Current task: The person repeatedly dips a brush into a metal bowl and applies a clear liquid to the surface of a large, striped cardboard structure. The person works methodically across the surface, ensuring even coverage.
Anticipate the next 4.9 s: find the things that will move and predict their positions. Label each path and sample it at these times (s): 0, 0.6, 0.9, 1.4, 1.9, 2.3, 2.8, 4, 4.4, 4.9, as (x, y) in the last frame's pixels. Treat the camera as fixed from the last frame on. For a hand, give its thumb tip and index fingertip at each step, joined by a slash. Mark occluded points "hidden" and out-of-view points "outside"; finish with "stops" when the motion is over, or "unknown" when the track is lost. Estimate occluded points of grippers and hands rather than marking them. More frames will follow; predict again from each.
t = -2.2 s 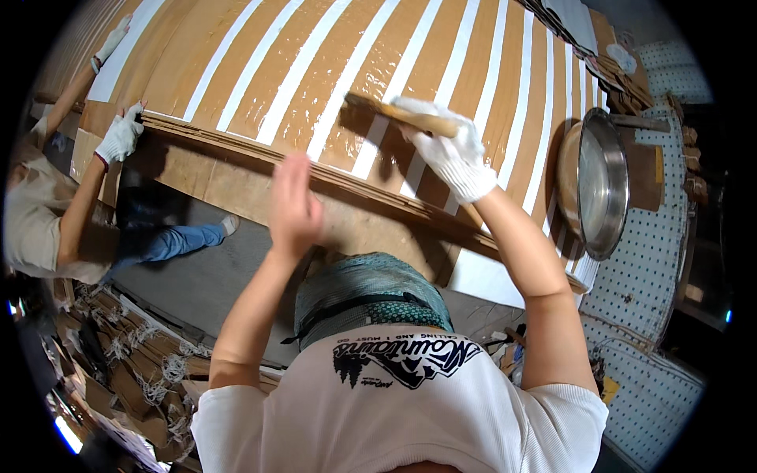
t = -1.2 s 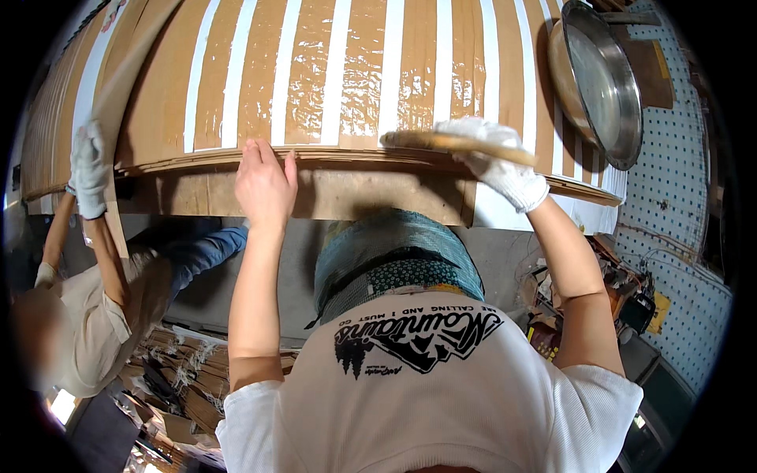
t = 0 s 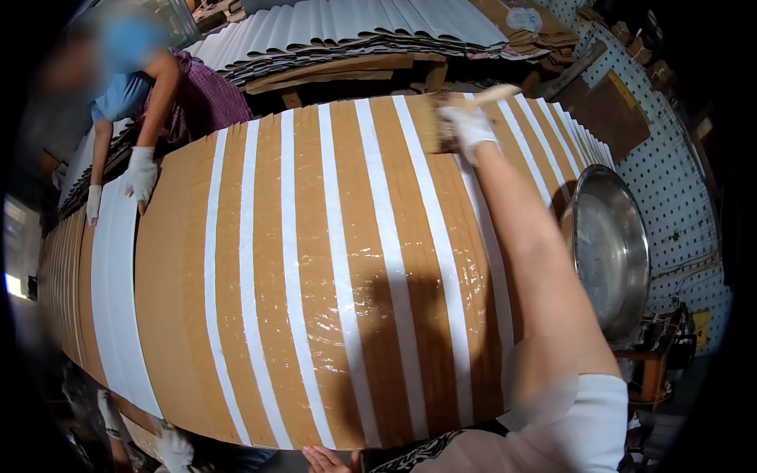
wide wooden-handled brush: (445, 118) (352, 175) (535, 153) (369, 226) (314, 283) (523, 312) (412, 369) (591, 380) (581, 449) (607, 439)
large metal bowl: (607, 254) (607, 254) (607, 254) (607, 254) (607, 254) (607, 254) (607, 254) (607, 254) (607, 254) (585, 235)
left hand: (348, 447)/(316, 444) (348, 443)/(311, 438) (353, 437)/(314, 432) (349, 436)/(310, 433) (353, 433)/(313, 430) (353, 431)/(313, 429) (345, 433)/(309, 428) (361, 448)/(345, 437) (559, 396)/(545, 369) (555, 281)/(537, 278)
right hand: (441, 112)/(448, 115) (346, 180)/(357, 177) (503, 151)/(512, 154) (373, 233)/(381, 222) (316, 299)/(329, 279) (503, 309)/(512, 302) (412, 382)/(423, 360) (580, 392)/(585, 389) (584, 448)/(590, 439) (614, 440)/(613, 431)

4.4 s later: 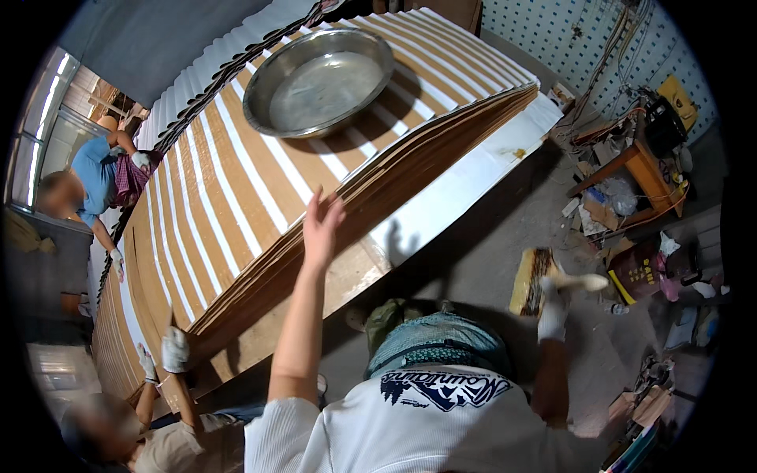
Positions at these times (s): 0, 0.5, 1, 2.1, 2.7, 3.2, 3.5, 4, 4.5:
wide wooden-handled brush: (544, 281) (591, 257) (529, 86) (530, 24) (551, 51) (521, 52) (518, 46) (505, 56) (525, 70)
large metal bowl: (319, 83) (305, 86) (329, 91) (505, 19) (516, 40) (496, 49) (495, 43) stops
left hand: (333, 201)/(318, 189) (282, 131)/(297, 139) (315, 155)/(318, 155) (516, 79)/(501, 82) (523, 64)/(517, 64) (508, 76)/(506, 82) (507, 73)/(507, 88) (544, 82)/(538, 87) (541, 85)/(540, 84)
right hand: (545, 278)/(553, 264) (603, 254)/(595, 243) (536, 76)/(521, 76) (533, 15)/(522, 21) (553, 45)/(547, 47) (525, 45)/(520, 49) (520, 38)/(516, 43) (503, 51)/(504, 55) (518, 56)/(518, 60)

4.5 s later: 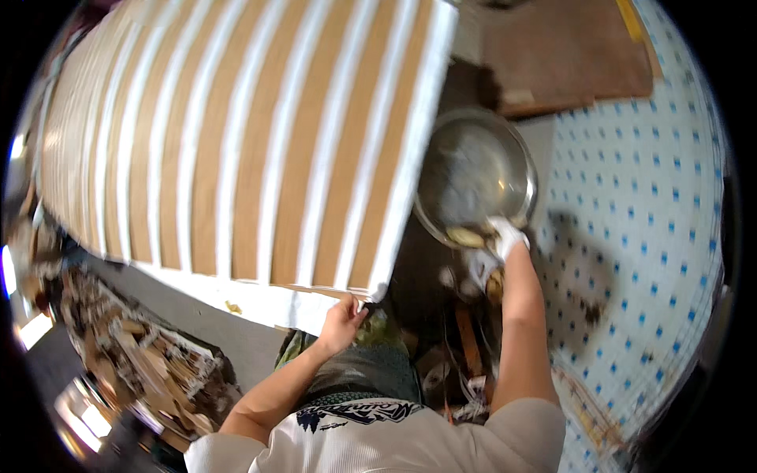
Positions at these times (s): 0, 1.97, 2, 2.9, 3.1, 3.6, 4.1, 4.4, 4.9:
wide wooden-handled brush: (471, 238) (54, 170) (54, 169) (108, 15) (83, 70) (55, 166) (59, 176) (67, 198) (74, 223)
left hand: (363, 310)/(353, 313) (76, 245)/(70, 230) (76, 241)/(70, 227) (85, 241)/(83, 233) (82, 239)/(82, 229) (82, 232)/(78, 220) stops
right hand: (492, 216)/(490, 218) (52, 174)/(55, 163) (53, 174)/(55, 164) (108, 22)/(112, 9) (82, 76)/(86, 62) (58, 178)/(57, 170) (63, 186)/(59, 179) (66, 201)/(66, 193) (73, 217)/(72, 210)

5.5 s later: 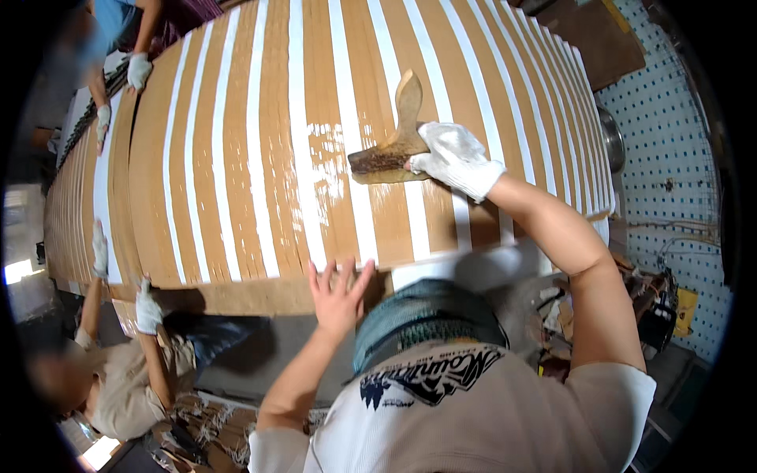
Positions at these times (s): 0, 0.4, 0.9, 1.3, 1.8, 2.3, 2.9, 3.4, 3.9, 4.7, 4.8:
wide wooden-handled brush: (393, 154) (371, 2) (359, 6) (450, 213) (465, 239) (439, 96) outside outside outside outside outside
left hand: (357, 290)/(373, 263) (366, 302)/(372, 288) (360, 302)/(371, 288) (352, 292)/(370, 264) (348, 293)/(369, 258) (347, 306)/(367, 262) (346, 316)/(364, 291) (348, 307)/(372, 282) (356, 301)/(378, 278) (377, 299)/(386, 283) (378, 298)/(386, 282)
right hand: (413, 161)/(422, 140) (378, 9)/outside (376, 3)/outside (463, 196)/(449, 192) (475, 229)/(470, 215) (453, 108)/(470, 89) outside outside outside outside outside

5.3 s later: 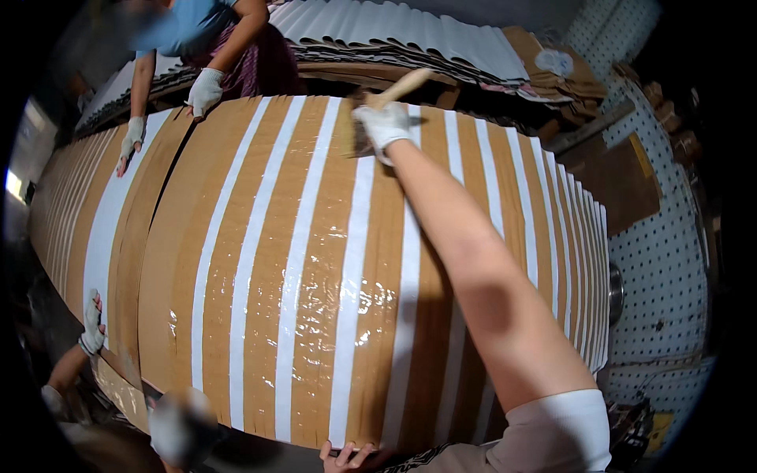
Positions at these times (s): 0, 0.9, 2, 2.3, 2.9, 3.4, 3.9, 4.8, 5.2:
wide wooden-handled brush: (367, 115) (315, 149) (491, 234) (549, 273) (527, 314) (331, 361) (552, 382) (552, 380) (423, 449)
left hand: (359, 451)/(374, 443) (378, 449)/(385, 445) (361, 442)/(378, 438) (367, 439)/(384, 434) (366, 438)/(385, 436) (322, 449)/(313, 433) (312, 450)/(304, 431) (292, 443)/(280, 427) (336, 448)/(326, 435)
right hand: (359, 115)/(369, 115) (310, 157)/(324, 152) (484, 233)/(489, 228) (545, 262)/(542, 266) (523, 314)/(533, 305) (329, 377)/(343, 351) (545, 378)/(552, 375) (545, 382)/(553, 378) (439, 449)/(438, 444)

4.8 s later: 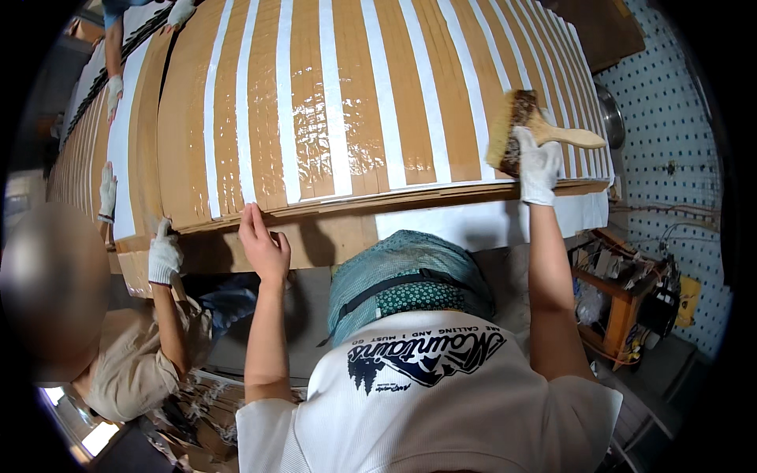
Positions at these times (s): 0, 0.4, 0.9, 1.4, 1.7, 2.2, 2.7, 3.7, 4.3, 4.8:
wide wooden-handled brush: (525, 132) (353, 148) (365, 176) (435, 180) (482, 185) (503, 121) (450, 39) (521, 52) (585, 132) (605, 132)
left hand: (272, 234)/(252, 205) (310, 225)/(288, 195) (311, 224)/(292, 194) (342, 191)/(290, 202) (346, 192)/(286, 207) (349, 194)/(303, 216) (353, 201)/(285, 203) (339, 204)/(284, 202) (562, 147)/(561, 138) (560, 149)/(557, 141)
right hand: (514, 130)/(528, 134) (374, 152)/(363, 134) (381, 176)/(365, 162) (451, 170)/(440, 164) (492, 177)/(486, 165) (503, 132)/(508, 138) (450, 34)/(452, 36) (525, 45)/(528, 52) (589, 129)/(586, 128) (606, 129)/(604, 134)

